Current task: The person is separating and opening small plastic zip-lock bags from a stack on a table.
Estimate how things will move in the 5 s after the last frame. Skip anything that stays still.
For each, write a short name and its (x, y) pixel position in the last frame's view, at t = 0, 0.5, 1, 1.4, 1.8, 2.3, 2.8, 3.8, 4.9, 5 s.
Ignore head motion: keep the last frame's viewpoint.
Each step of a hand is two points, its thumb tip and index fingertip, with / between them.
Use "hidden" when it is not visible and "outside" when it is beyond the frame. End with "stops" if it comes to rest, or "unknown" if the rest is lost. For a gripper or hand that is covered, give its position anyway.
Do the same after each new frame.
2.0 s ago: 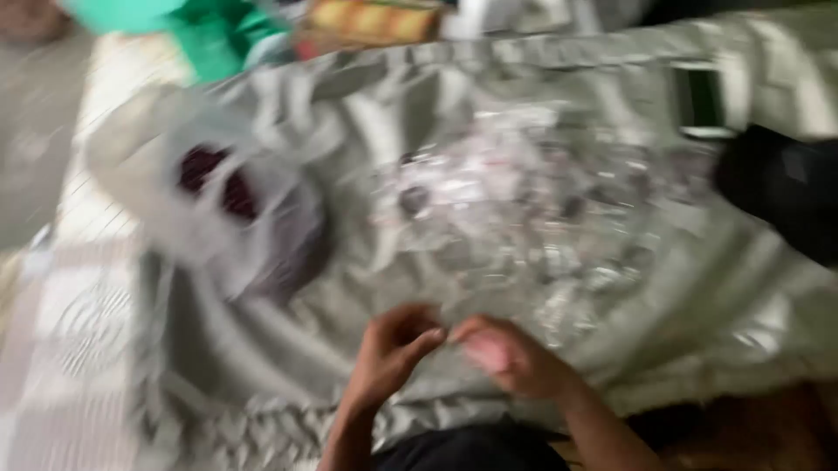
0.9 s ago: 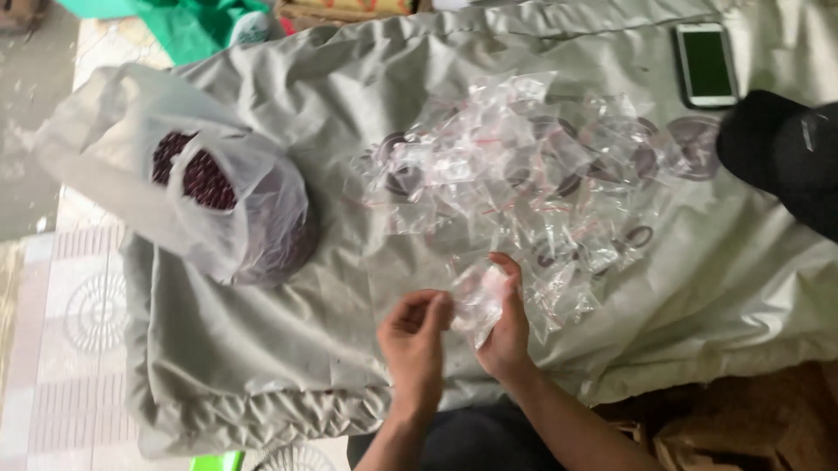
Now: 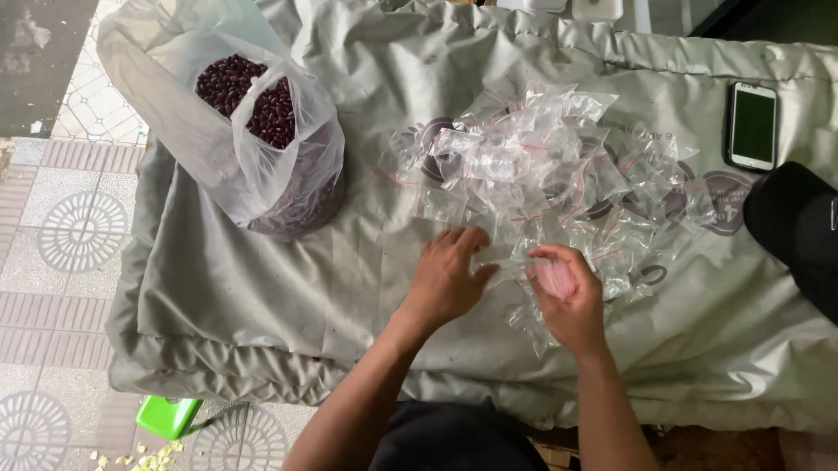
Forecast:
stack of small zip-lock bags: (555, 279) (566, 268) (539, 265) (527, 277) (542, 284) (535, 285) (512, 301) (505, 314) (467, 303) (453, 311)
small clear zip-lock bag: hidden hidden (507, 257) (504, 274) (506, 289) (484, 280) (466, 299) (463, 321) (405, 304) (400, 319)
left hand: (492, 271)/(486, 247) (496, 294)/(497, 265) (494, 268)/(518, 212) (503, 275)/(496, 228) (497, 293)/(490, 295) (473, 279)/(456, 267) (471, 285)/(448, 263) (435, 302)/(423, 285) (406, 317)/(394, 276) (427, 320)/(419, 291)
right hand: (523, 271)/(537, 247) (537, 266)/(541, 242) (508, 262)/(518, 243) (534, 280)/(520, 242) (533, 260)/(531, 253) (506, 268)/(529, 253) (486, 284)/(497, 274) (480, 302)/(487, 290) (434, 307)/(438, 289) (422, 314)/(429, 291)

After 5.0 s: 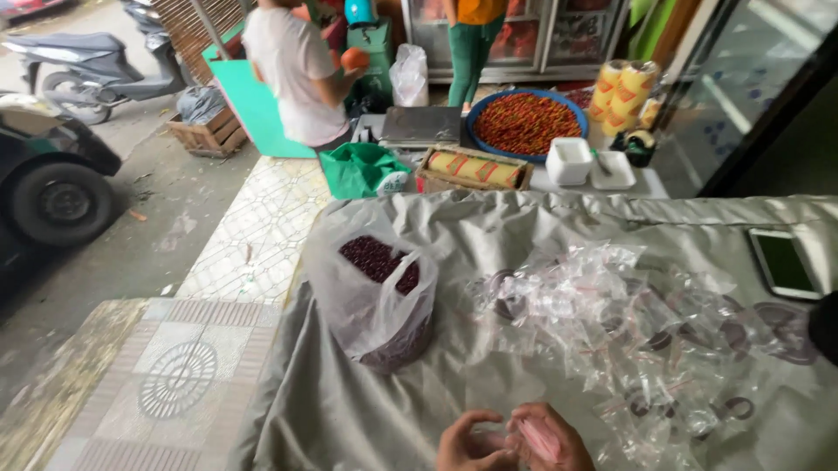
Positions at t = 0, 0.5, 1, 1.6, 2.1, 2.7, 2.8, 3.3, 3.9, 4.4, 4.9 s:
stack of small zip-lock bags: (538, 440) (536, 461) outside (617, 457) (608, 425) (654, 467) outside (623, 453) (581, 422) (572, 425) (591, 443)
small clear zip-lock bag: (492, 442) (479, 452) (542, 462) (572, 447) (584, 429) (494, 316) (484, 310) (474, 306) (474, 306) hidden hidden
left hand: (514, 450)/(502, 422) outside/(496, 448) (523, 464)/(528, 422) (553, 434)/(556, 446) (569, 416)/(564, 429) (520, 345)/(503, 332) (513, 342)/(487, 332) (481, 367)/(478, 344) (568, 432)/(532, 364) (554, 438)/(546, 423) (546, 421)/(537, 413)
right hand: (509, 443)/(514, 419) (511, 449)/(516, 433) outside/(572, 446) (584, 440)/(587, 434) (595, 426)/(611, 395) (674, 432)/(673, 428) (672, 437)/(674, 435) (624, 416)/(628, 411) (565, 397)/(564, 389) (558, 411)/(550, 395) (559, 425)/(569, 412)

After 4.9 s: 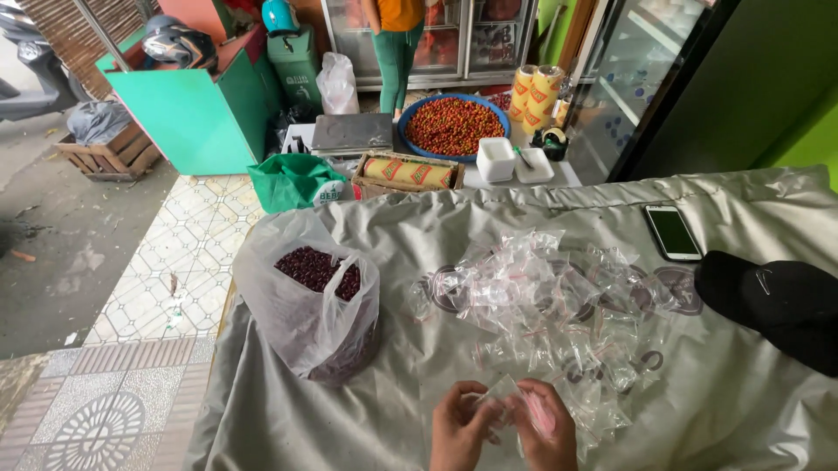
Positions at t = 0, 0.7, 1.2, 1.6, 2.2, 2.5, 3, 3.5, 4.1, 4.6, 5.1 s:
stack of small zip-lock bags: (538, 413) (538, 419) (554, 425) (545, 430) (577, 420) (562, 426) (562, 415) (551, 409) (552, 402) (521, 404) (528, 412)
small clear zip-lock bag: (499, 399) (497, 402) (511, 402) (497, 413) (516, 409) (510, 412) (490, 404) (501, 405) (424, 296) (433, 329) (433, 329)
left hand: (497, 401)/(489, 395) (506, 406)/(505, 404) (511, 419)/(499, 413) (516, 421)/(509, 421) (495, 428)/(490, 398) (506, 405)/(505, 420) (498, 411)/(494, 416) (508, 409)/(498, 401) (428, 309)/(421, 317) (461, 385)/(449, 392) (466, 397)/(455, 404)
right hand: (509, 403)/(517, 389) (512, 408)/(511, 400) (528, 405)/(530, 399) (514, 417)/(515, 410) (540, 407)/(546, 402) (527, 411)/(532, 408) (536, 402)/(544, 388) (550, 384)/(554, 367) (533, 377)/(549, 366) (490, 413)/(496, 396) (493, 412)/(503, 404)

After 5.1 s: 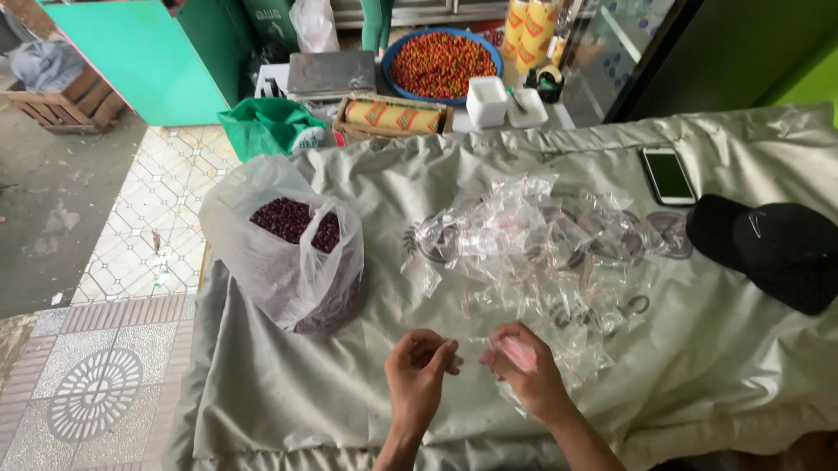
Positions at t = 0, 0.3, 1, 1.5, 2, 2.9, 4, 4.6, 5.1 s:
stack of small zip-lock bags: (517, 355) (518, 360) (528, 352) (525, 373) (519, 384) (554, 369) (536, 382) (541, 386) (538, 391)
small clear zip-lock bag: (471, 351) (467, 355) (479, 352) (493, 382) (474, 378) (508, 374) (503, 376) (504, 381) (491, 381)
left hand: (455, 342)/(445, 349) (450, 346)/(431, 322) (473, 361)/(469, 359) (499, 370)/(499, 378) (456, 368)/(456, 370) (463, 368)/(459, 377) (522, 395)/(510, 342) (517, 388)/(511, 361) (493, 396)/(491, 350)
right hand: (483, 356)/(492, 347) (490, 361)/(489, 356) (502, 366)/(500, 338) (499, 372)/(498, 362) (503, 387)/(487, 375) (544, 375)/(530, 353) (526, 382)/(507, 368) (543, 387)/(512, 370) (548, 390)/(508, 374)

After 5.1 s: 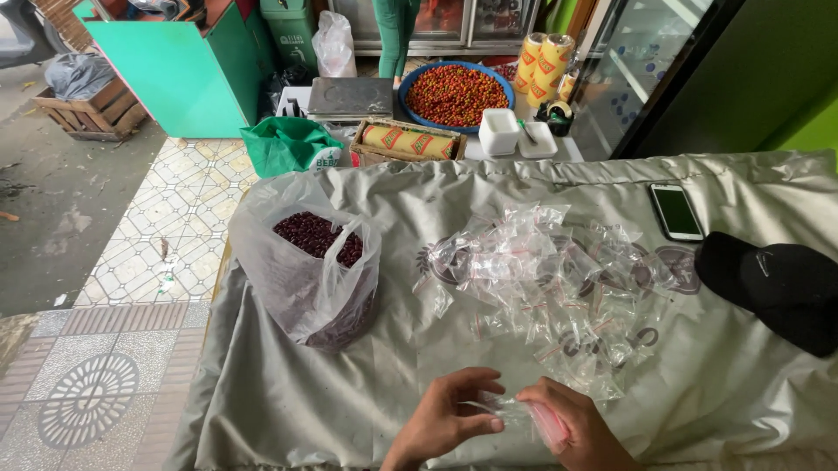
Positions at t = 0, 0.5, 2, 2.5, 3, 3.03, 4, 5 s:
stack of small zip-lock bags: (547, 423) (547, 414) (545, 424) (556, 383) (550, 384) (550, 384) (549, 383) (580, 383)
small clear zip-lock bag: (501, 409) (499, 411) (502, 421) (516, 378) (486, 390) (472, 372) hidden hidden
left hand: (504, 425)/(502, 378) (488, 404)/(490, 410) (499, 413)/(498, 412) (508, 388)/(499, 371) (510, 400)/(499, 365) (494, 378)/(483, 351) (509, 398)/(500, 368) (499, 392)/(498, 371)
right hand: (558, 423)/(518, 404) (535, 444)/(514, 396) (521, 444)/(511, 406) (547, 379)/(537, 352) (551, 349)/(558, 335) (552, 349)/(559, 334) (521, 372)/(522, 362) (552, 365)/(551, 361)

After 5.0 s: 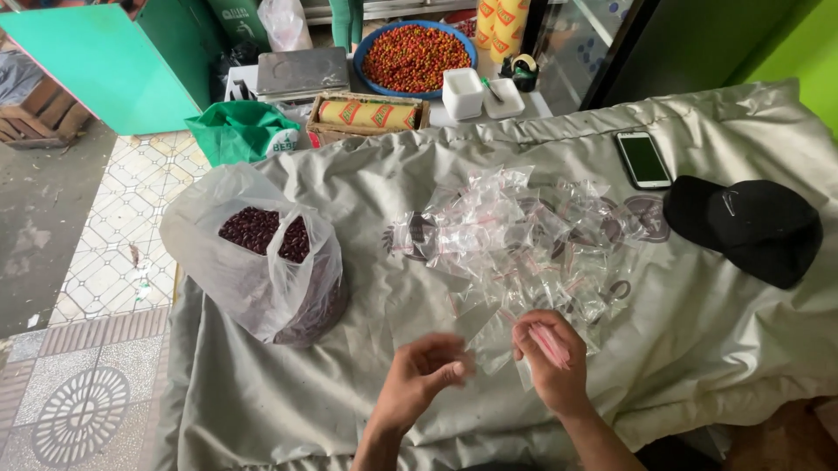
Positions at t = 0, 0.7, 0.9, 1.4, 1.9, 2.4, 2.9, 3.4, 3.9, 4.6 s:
stack of small zip-lock bags: (547, 347) (534, 352) (545, 349) (543, 352) (530, 356) (542, 351) (538, 353) (554, 346) (532, 362) (537, 353)
left hand: (467, 367)/(467, 344) (460, 332)/(460, 319) (447, 339)/(440, 319) (453, 367)/(441, 303) (467, 350)/(456, 322) (469, 358)/(486, 353) (473, 363)/(477, 332) (459, 356)/(451, 335) (475, 366)/(467, 343) (479, 360)/(489, 352)
right hand: (518, 332)/(518, 328) (505, 334)/(506, 329) (519, 328)/(520, 325) (516, 336)/(515, 332) (503, 345)/(503, 338) (513, 333)/(512, 332) (511, 337)/(510, 336) (527, 330)/(527, 327) (504, 353)/(507, 345) (511, 336)/(512, 334)

